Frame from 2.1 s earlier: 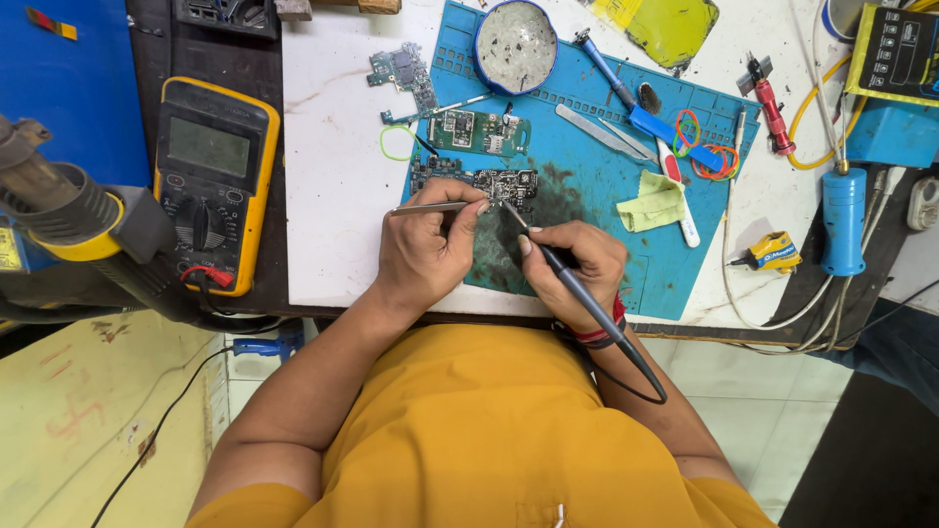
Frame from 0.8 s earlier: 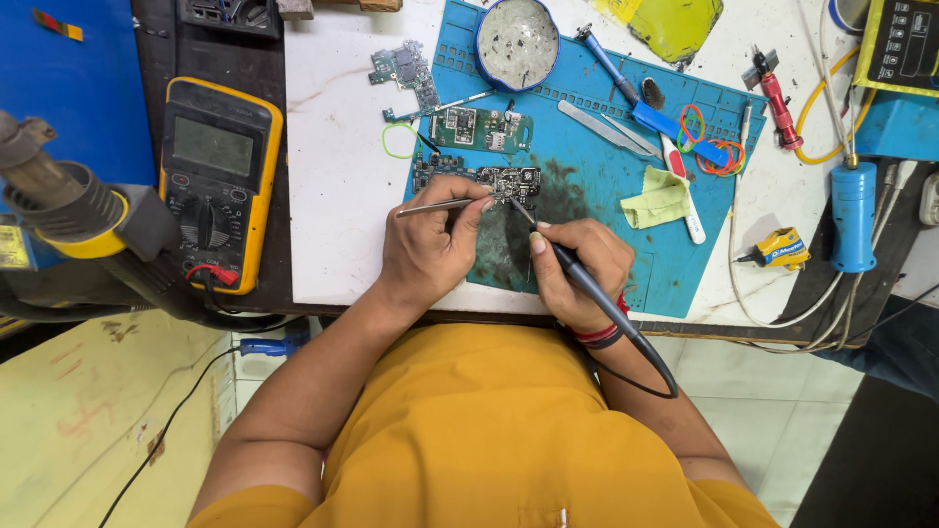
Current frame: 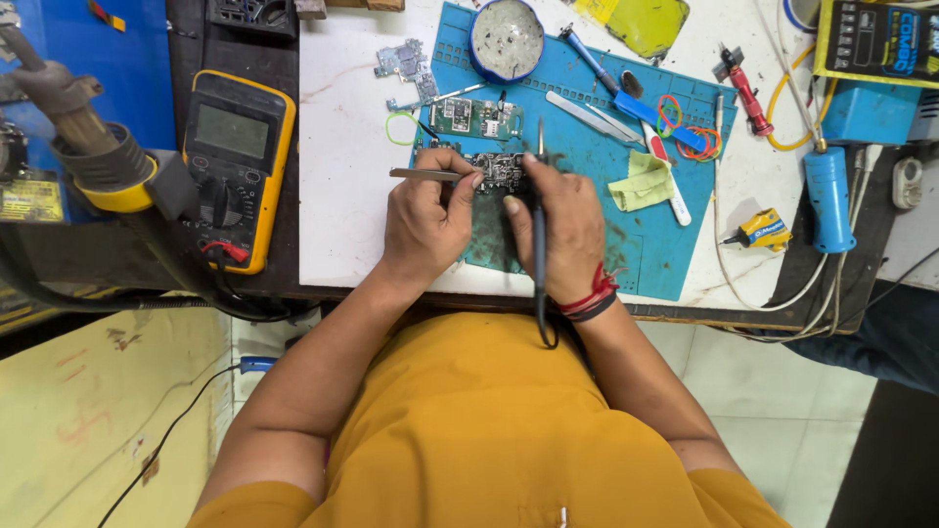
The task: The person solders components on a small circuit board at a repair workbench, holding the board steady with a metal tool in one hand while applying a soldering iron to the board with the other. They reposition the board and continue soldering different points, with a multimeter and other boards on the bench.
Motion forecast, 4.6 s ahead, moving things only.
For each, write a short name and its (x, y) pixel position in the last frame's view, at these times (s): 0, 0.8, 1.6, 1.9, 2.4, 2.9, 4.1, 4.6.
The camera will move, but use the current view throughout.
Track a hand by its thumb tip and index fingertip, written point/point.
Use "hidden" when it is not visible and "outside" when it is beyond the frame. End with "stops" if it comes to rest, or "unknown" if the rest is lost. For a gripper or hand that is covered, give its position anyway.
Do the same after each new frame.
dark grey soldering iron: (540, 242) (596, 241) (593, 247) (594, 249) (594, 247) (578, 257) (574, 270) (574, 269)
right hand: (515, 204)/(531, 162) (549, 208)/(550, 204) (543, 213)/(547, 214) (543, 212)/(546, 213) (549, 209)/(553, 201) (532, 214)/(544, 195) (529, 231)/(540, 226) (530, 229)/(540, 224)

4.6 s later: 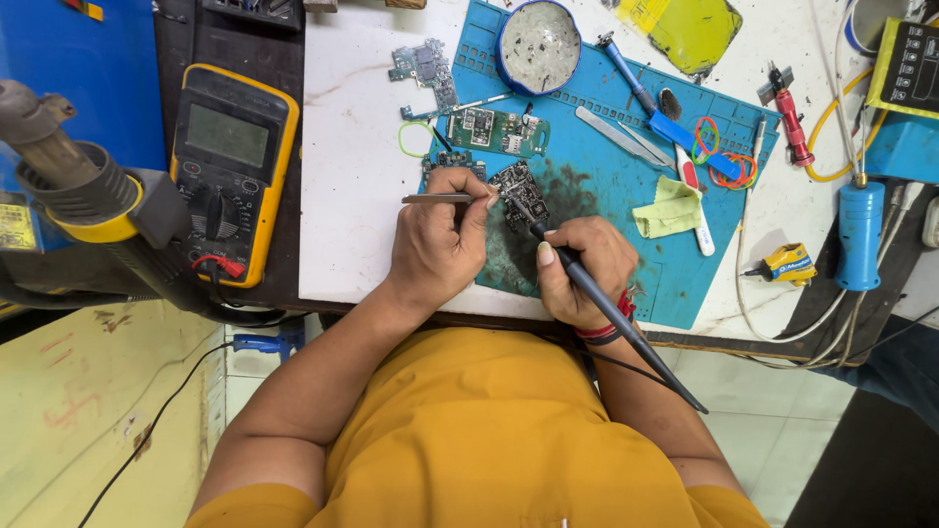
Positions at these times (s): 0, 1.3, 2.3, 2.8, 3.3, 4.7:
dark grey soldering iron: (588, 287) (591, 288) (586, 289) (613, 273) (595, 284) (594, 286)
right hand: (545, 241)/(557, 237) (546, 240)/(559, 238) (541, 242)/(554, 241) (569, 235)/(574, 224) (550, 241)/(560, 238) (550, 242)/(560, 240)

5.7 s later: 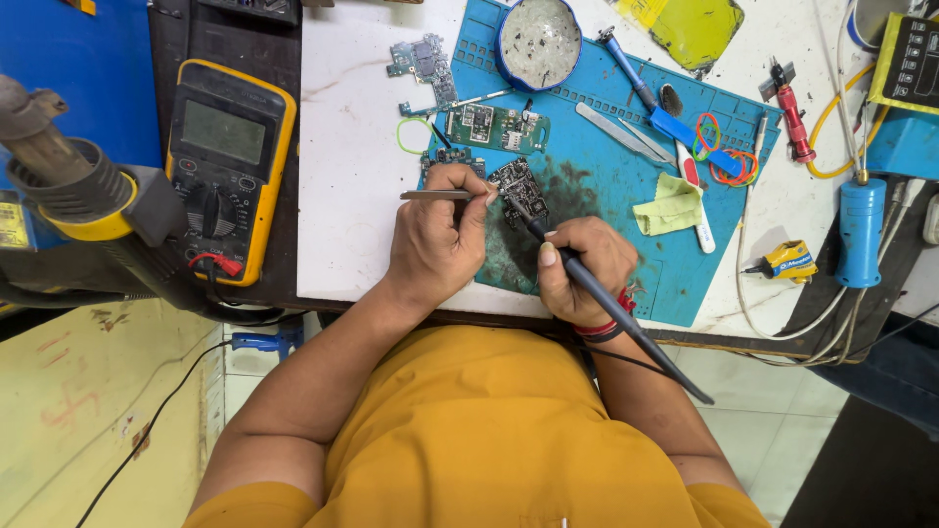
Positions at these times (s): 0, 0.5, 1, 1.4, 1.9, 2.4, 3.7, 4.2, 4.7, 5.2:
right hand: (547, 239)/(556, 238) (550, 236)/(560, 236) (551, 237)/(560, 237) (556, 236)/(564, 235) (555, 236)/(563, 237) (572, 231)/(577, 217) (551, 233)/(556, 227) stops

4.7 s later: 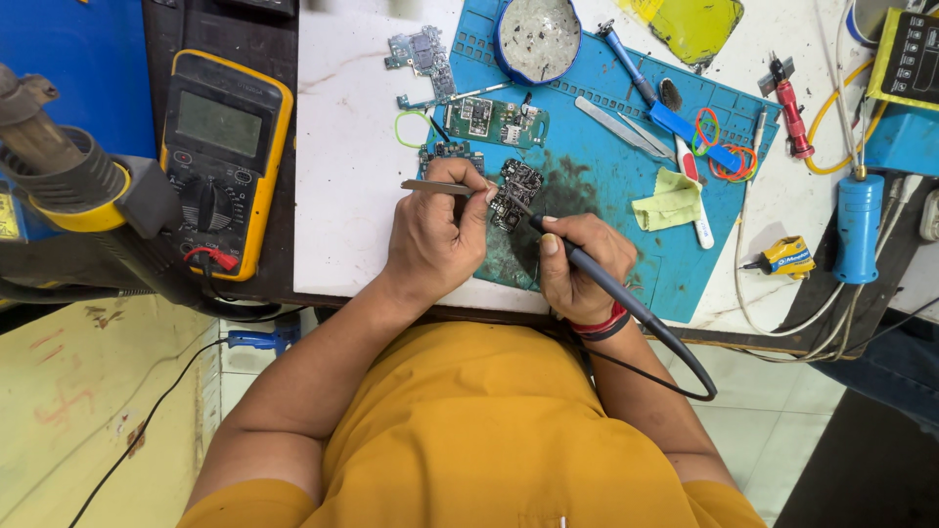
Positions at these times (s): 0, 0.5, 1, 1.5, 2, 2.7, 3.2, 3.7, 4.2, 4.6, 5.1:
dark grey soldering iron: (599, 274) (600, 275) (599, 274) (599, 275) (601, 273) (560, 256) (593, 283) stops
right hand: (549, 228)/(556, 225) (548, 229)/(556, 223) (549, 229)/(554, 223) (548, 229)/(554, 225) (551, 230)/(555, 223) (539, 205)/(549, 183) (548, 239)/(551, 232) (544, 233)/(548, 230) stops

